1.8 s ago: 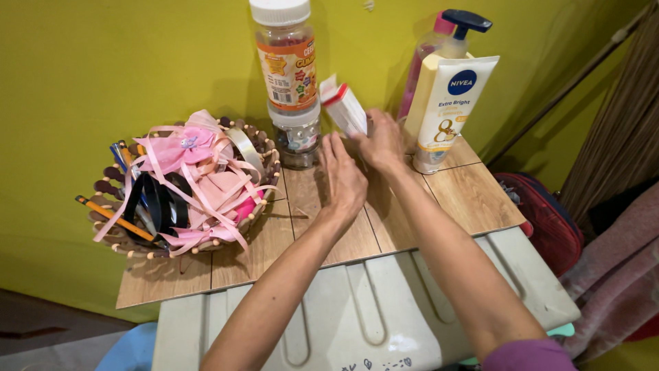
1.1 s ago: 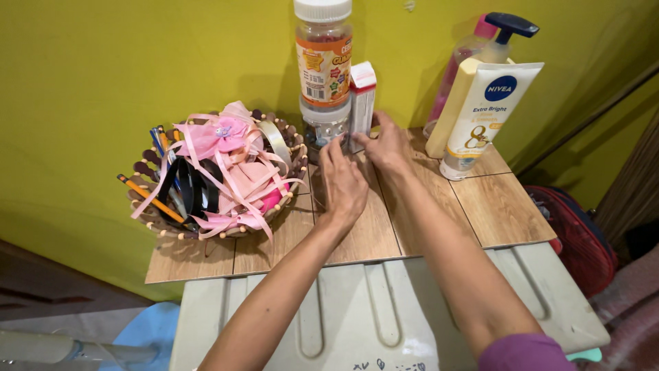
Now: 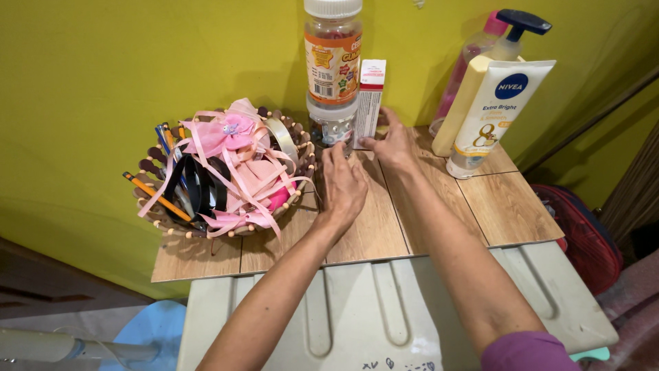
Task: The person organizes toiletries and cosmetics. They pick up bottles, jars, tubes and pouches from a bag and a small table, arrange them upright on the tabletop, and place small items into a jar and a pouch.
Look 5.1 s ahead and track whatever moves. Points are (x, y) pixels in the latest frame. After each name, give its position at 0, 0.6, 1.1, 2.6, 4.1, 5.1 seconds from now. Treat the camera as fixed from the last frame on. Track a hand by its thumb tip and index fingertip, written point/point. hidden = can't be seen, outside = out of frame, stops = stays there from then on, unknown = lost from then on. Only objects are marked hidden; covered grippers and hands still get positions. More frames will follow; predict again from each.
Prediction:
small red and white carton: (369, 106) (372, 116) (365, 111) hidden hidden (353, 88)
left hand: (353, 166)/(341, 141) (371, 153)/(352, 128) (367, 161)/(350, 135) outside outside outside
right hand: (358, 140)/(376, 107) (365, 148)/(384, 119) (363, 135)/(372, 113) outside outside outside

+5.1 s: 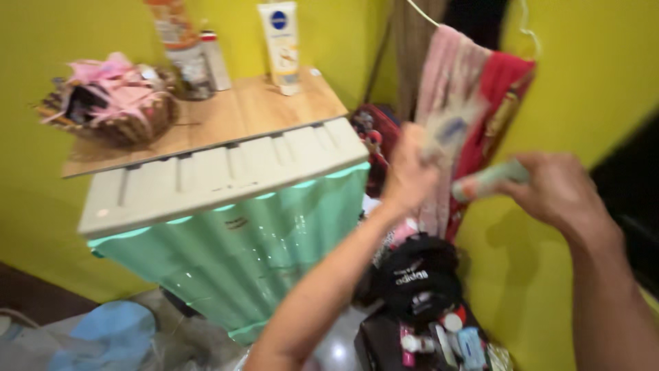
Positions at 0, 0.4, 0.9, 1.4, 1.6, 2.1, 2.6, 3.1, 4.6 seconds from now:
white Nivea lotion tube: (281, 47) (281, 47) (281, 47) (281, 47) (281, 47) (279, 44) (274, 44) (264, 51) (250, 46)
white Nivea lotion tube: (449, 136) (159, 7) outside (206, 0) outside stops
small mint green tube: (490, 180) (298, 101) (245, 67) (288, 82) (292, 82) (293, 80) (286, 80) (270, 70) (266, 77)
left hand: (439, 153)/(431, 140) (255, 62)/(243, 47) (245, 47)/(235, 33) (254, 50)/(247, 35) (250, 53)/(232, 34) (280, 61)/(269, 53) (274, 88)/(263, 57) (260, 79)/(252, 63) (234, 60)/(235, 44)
right hand: (501, 186)/(507, 172) (301, 108)/(305, 87) (248, 67)/(244, 51) (287, 77)/(291, 61) (290, 75)/(295, 65) (288, 72)/(292, 66) (281, 74)/(281, 68) (268, 67)/(269, 59) (267, 86)/(266, 70)

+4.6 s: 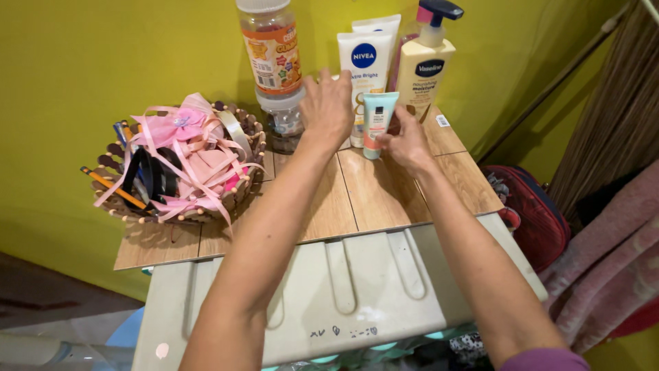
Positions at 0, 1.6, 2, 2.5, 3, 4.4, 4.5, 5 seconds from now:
small mint green tube: (376, 124) hidden hidden hidden hidden (365, 96) stops
blue-capped ethyl alcohol bottle: hidden hidden hidden hidden outside outside (629, 275) (275, 99)
light blue soap packet: hidden outside outside outside outside outside outside (354, 140)
round white-lidded jar: hidden hidden hidden hidden outside outside outside (349, 188)
left hand: (338, 102)/(342, 77) outside outside outside outside outside (658, 335)/(620, 263) (297, 124)/(257, 83)
right hand: (376, 138)/(377, 112) (652, 306)/outside outside outside outside outside outside (353, 191)/(351, 129)

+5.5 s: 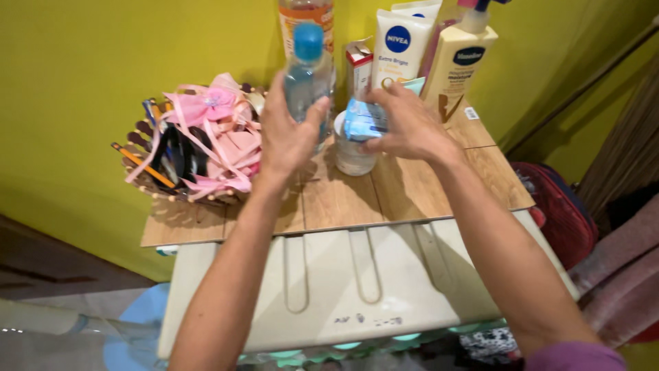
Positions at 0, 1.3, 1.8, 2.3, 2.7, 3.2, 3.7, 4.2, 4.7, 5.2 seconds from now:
small red and white carton: (359, 72) (359, 72) (359, 72) (359, 72) (359, 72) (368, 78) (371, 69) (372, 71) (375, 66) (373, 66)
small mint green tube: (410, 89) (410, 89) (411, 106) (412, 109) (419, 111) (415, 129) (415, 129) (412, 121) (412, 117) (424, 101)
blue-capped ethyl alcohol bottle: (308, 85) (461, 109) (454, 109) (456, 107) (460, 108) (461, 108) (475, 100) stops
light blue soap packet: (364, 121) (416, 195) stops
round white-lidded jar: (354, 147) (375, 144) (375, 144) (375, 144) (375, 144) (375, 144) (375, 144) (375, 144) (375, 144) (365, 145)
left hand: (325, 103)/(299, 67) (440, 142)/(398, 116) (420, 131)/(370, 109) (416, 130)/(375, 106) (422, 137)/(383, 113) (411, 93)/(384, 77) (380, 74)/(372, 75) (372, 82)/(363, 62) (382, 77)/(381, 69) (373, 67)/(375, 66)
right hand: (367, 154)/(371, 103) (449, 141)/(454, 113) (442, 151)/(447, 123) (446, 148)/(449, 122) (450, 148)/(449, 123) (455, 144)/(468, 116) (429, 126)/(431, 81) (428, 93)/(417, 87) (427, 109)/(407, 78) (365, 157)/(370, 104)

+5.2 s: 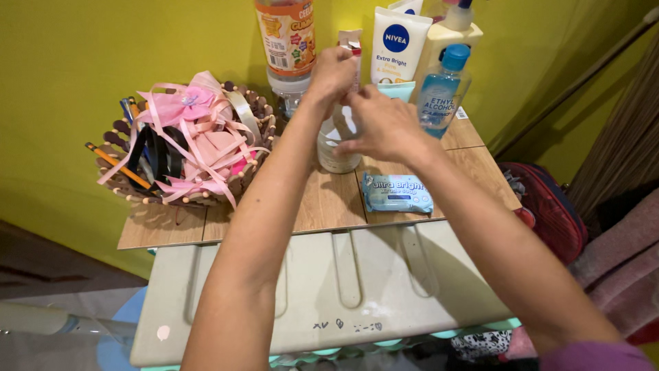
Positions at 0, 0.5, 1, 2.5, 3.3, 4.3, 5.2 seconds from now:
small red and white carton: (352, 60) (350, 59) (347, 55) (348, 77) stops
small mint green tube: (397, 95) (397, 95) (397, 95) (392, 112) (389, 134) stops
light blue soap packet: (396, 194) (396, 194) (396, 194) (433, 162) (476, 148) hidden hidden
round white-lidded jar: (338, 142) (345, 127) stops
left hand: (351, 61)/(354, 60) (351, 52)/(351, 66) (352, 64)/(352, 71) (396, 145)/(385, 138) (412, 154)/(409, 147) (567, 228)/(563, 228) outside
right hand: (339, 154)/(345, 100) (356, 126)/(346, 111) (367, 126)/(360, 110) (433, 187)/(432, 142) (468, 160)/(485, 137) unknown

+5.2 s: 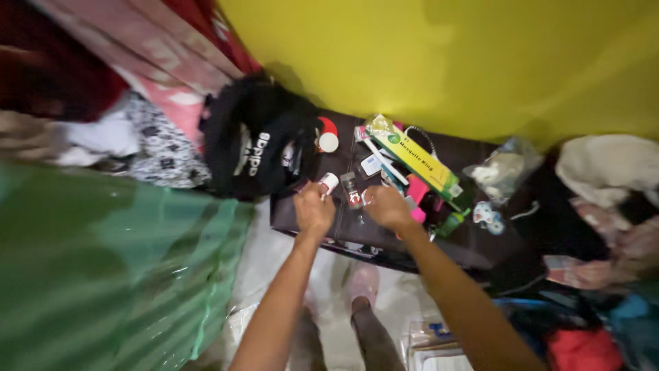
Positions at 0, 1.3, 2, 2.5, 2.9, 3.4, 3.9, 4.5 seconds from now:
small white bottle: (326, 184) (124, 260) hidden outside outside outside outside outside
dark-labelled bottle with black cap: (351, 192) (253, 132) hidden outside outside hidden hidden outside
left hand: (326, 194)/(324, 191) (210, 194)/(156, 189) outside outside outside outside outside outside
right hand: (367, 205)/(368, 200) (284, 137)/(278, 102) unknown

